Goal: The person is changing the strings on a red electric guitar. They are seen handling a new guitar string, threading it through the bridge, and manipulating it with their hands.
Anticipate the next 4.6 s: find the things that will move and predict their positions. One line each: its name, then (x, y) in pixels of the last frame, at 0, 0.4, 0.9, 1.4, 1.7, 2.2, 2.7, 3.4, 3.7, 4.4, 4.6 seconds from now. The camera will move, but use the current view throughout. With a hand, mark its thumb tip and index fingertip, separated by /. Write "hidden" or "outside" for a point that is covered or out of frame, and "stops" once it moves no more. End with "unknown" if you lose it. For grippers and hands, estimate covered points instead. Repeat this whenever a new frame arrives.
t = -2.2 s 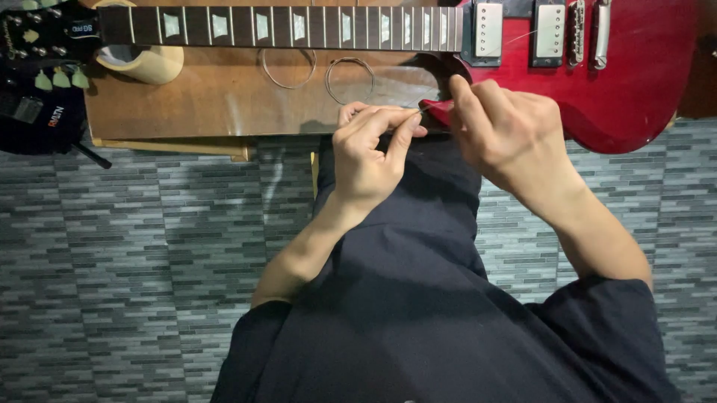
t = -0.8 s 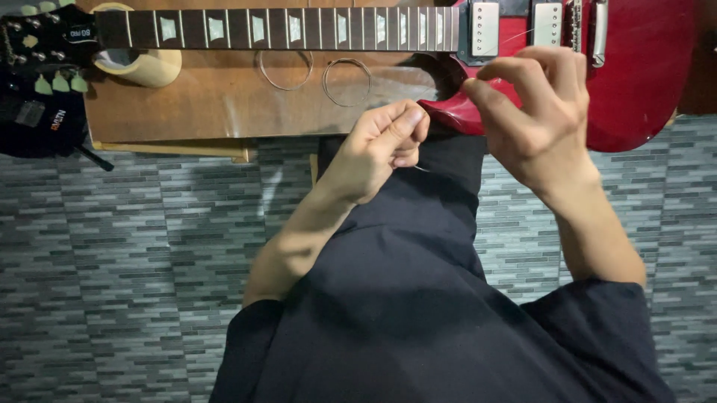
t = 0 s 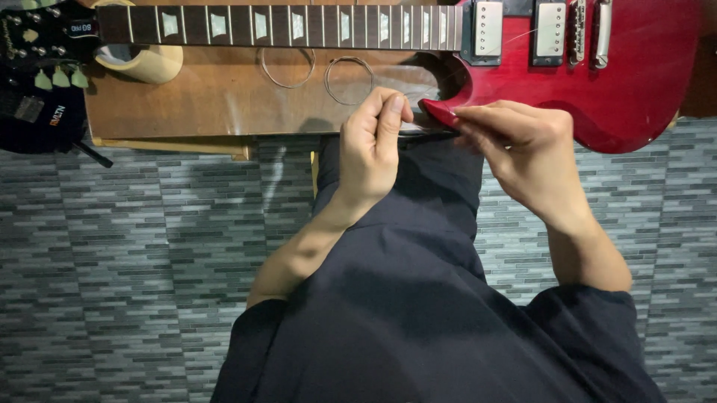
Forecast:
silver guitar string with ball end: (423, 116) (417, 95) (429, 117) (434, 125) (436, 117) (428, 126) (417, 119) (411, 112) (406, 103) (407, 137) (399, 126)
left hand: (392, 96)/(408, 123) (400, 98)/(412, 124) (425, 114)/(420, 92) (419, 124)/(428, 156) (420, 118)/(422, 156) (410, 100)/(425, 112) (396, 97)/(402, 115) (385, 102)/(400, 110) (372, 98)/(386, 105) (393, 112)/(407, 109) (377, 105)/(392, 99)
right hand: (458, 127)/(453, 116) (439, 106)/(434, 97) (440, 135)/(440, 118) (446, 124)/(440, 121) (453, 106)/(452, 106) (455, 127)/(442, 133) (474, 107)/(491, 85) (443, 149)/(439, 145) (471, 112)/(449, 96) (450, 107)/(443, 99) (451, 115)/(434, 110)

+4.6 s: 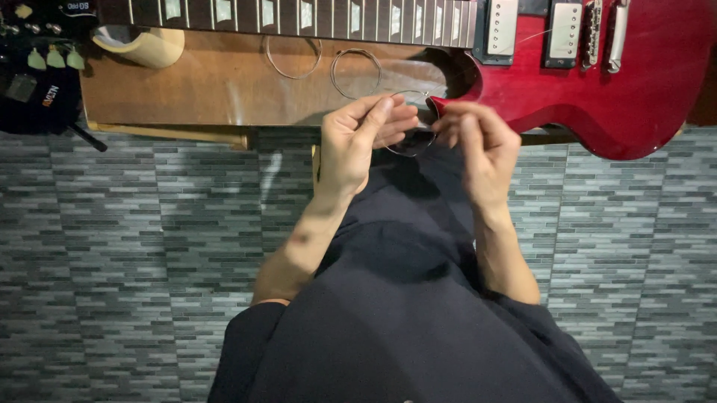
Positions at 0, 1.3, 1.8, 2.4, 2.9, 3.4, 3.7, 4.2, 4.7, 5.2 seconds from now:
silver guitar string with ball end: (408, 123) (420, 157) (413, 169) (408, 162) (411, 160) (408, 160) (410, 162) (415, 162) (418, 159) (415, 141)
left hand: (387, 101)/(402, 95) (420, 161)/(417, 163) (407, 169)/(408, 167) (409, 147)/(417, 162) (417, 157)/(418, 172) (405, 146)/(408, 167) (404, 148)/(410, 166) (408, 144)/(418, 160) (397, 134)/(423, 141) (384, 127)/(402, 128)
right hand: (462, 115)/(444, 109) (422, 163)/(423, 155) (414, 170)/(422, 175) (425, 147)/(423, 156) (418, 155)/(427, 171) (425, 153)/(421, 136) (418, 150)/(418, 144) (430, 151)/(429, 146) (438, 134)/(435, 135) (438, 129)/(430, 125)

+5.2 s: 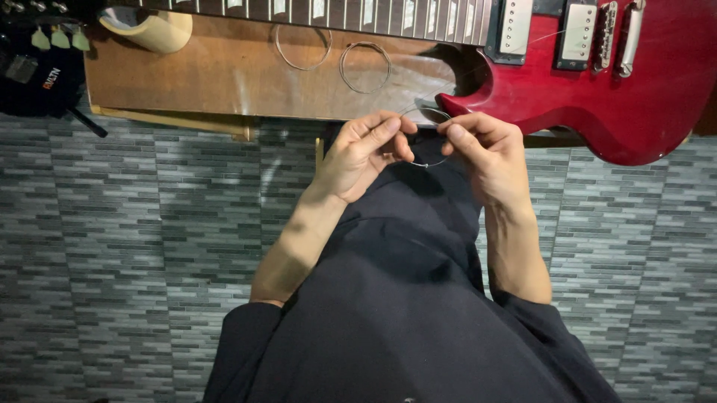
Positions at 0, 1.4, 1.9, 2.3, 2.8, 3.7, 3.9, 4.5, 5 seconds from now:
coiled silver guitar string: (304, 44) (244, 31) (275, 29) (281, 36) outside hidden hidden hidden hidden
coiled silver guitar string: (365, 67) (345, 37) (335, 44) (330, 50) hidden hidden hidden hidden hidden
left hand: (395, 121)/(412, 123) (258, 32)/(241, 23) (305, 56)/(278, 21) (339, 58)/(305, 26) (217, 6)/outside (412, 56)/(404, 53) (452, 112)/(454, 83) (439, 22)/(437, 22) (443, 29)/(442, 25)
right hand: (449, 125)/(441, 121) (313, 30)/(347, 62) (304, 73)/(324, 28) (353, 86)/(355, 36) (364, 100)/(361, 75) (556, 92)/(560, 74) (603, 84)/(634, 54) (624, 23)/(627, 24) (633, 23)/(640, 28)

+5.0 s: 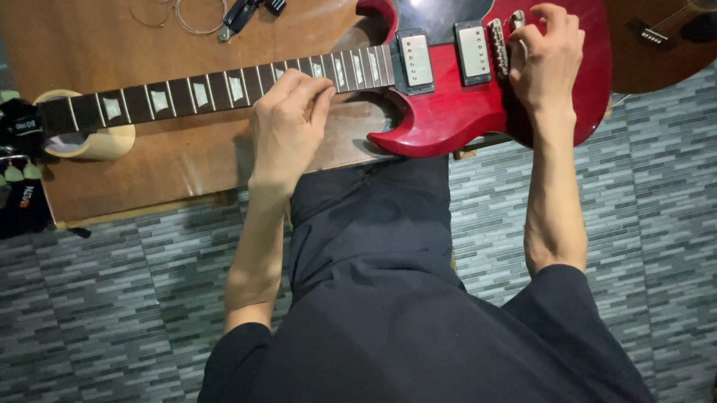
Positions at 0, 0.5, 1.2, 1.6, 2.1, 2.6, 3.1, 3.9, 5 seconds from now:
thin guitar string with brass end: (448, 63) (447, 69) (447, 68) (445, 66) (446, 64) (473, 64) (508, 48) (524, 61) (534, 44)
left hand: (332, 90)/(331, 87) (344, 97)/(341, 93) (342, 105)/(341, 102) (315, 105)/(315, 101) (304, 94)/(304, 93) (364, 77)/(363, 75) (442, 43)/(444, 59) (480, 72)/(484, 57) (499, 29)/(509, 30)
right hand: (514, 33)/(520, 35) (537, 40)/(531, 18) (543, 56)/(554, 30) (547, 52)/(549, 28) (605, 91)/(610, 79) (574, 68)/(572, 67) (564, 55)/(558, 54) (564, 80)/(560, 79) (543, 48)/(536, 48)

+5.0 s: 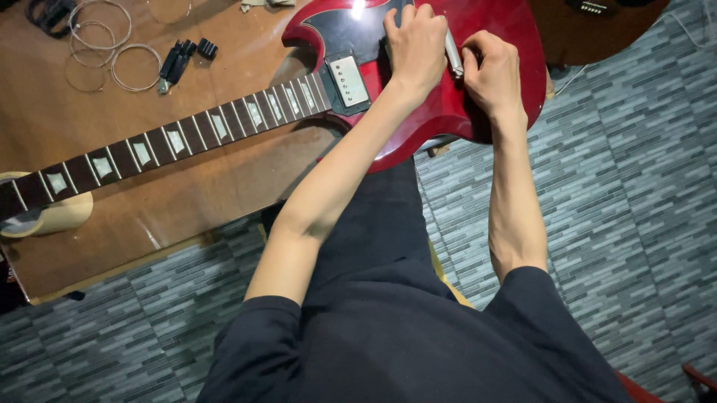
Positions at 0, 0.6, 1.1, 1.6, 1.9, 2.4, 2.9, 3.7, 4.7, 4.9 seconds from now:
thin guitar string with brass end: (462, 47) (452, 38) (441, 32) (420, 39) (410, 44) (408, 58) (404, 66) (395, 66) (414, 102) (413, 105)
left hand: (428, 37)/(437, 37) (437, 36)/(445, 43) (428, 34)/(437, 38) (421, 30)/(416, 23) (412, 39)/(401, 34) (407, 61)/(400, 55) (401, 67)/(399, 56) (372, 62)/(373, 66) (410, 110)/(406, 101) (405, 109)/(403, 108)
right hand: (470, 50)/(463, 51) (464, 43)/(454, 38) (449, 33)/(452, 4) (420, 53)/(422, 51) (418, 41)/(415, 35) (408, 53)/(413, 57) (408, 62)/(408, 63) (398, 73)/(407, 71) (424, 104)/(424, 97) (425, 107)/(424, 102)

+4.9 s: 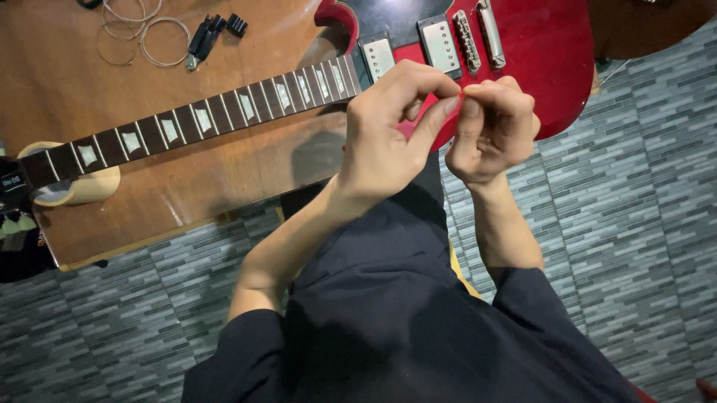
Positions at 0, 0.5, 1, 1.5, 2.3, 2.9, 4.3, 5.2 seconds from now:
thin guitar string with brass end: (462, 94) (469, 100) (467, 101) (457, 105) (457, 99) (449, 101) (445, 123) (446, 128)
left hand: (454, 99)/(453, 97) (461, 102)/(460, 98) (456, 98)/(462, 99) (445, 110)/(450, 102) (438, 106)/(440, 95) (444, 104)/(443, 104) (434, 124)/(435, 129) (435, 132)/(435, 134)
right hand: (473, 97)/(472, 91) (483, 98)/(481, 99) (481, 97)/(480, 102) (468, 101)/(468, 106) (469, 98)/(467, 103) (461, 102)/(451, 94) (452, 125)/(462, 120) (452, 126)/(461, 131)

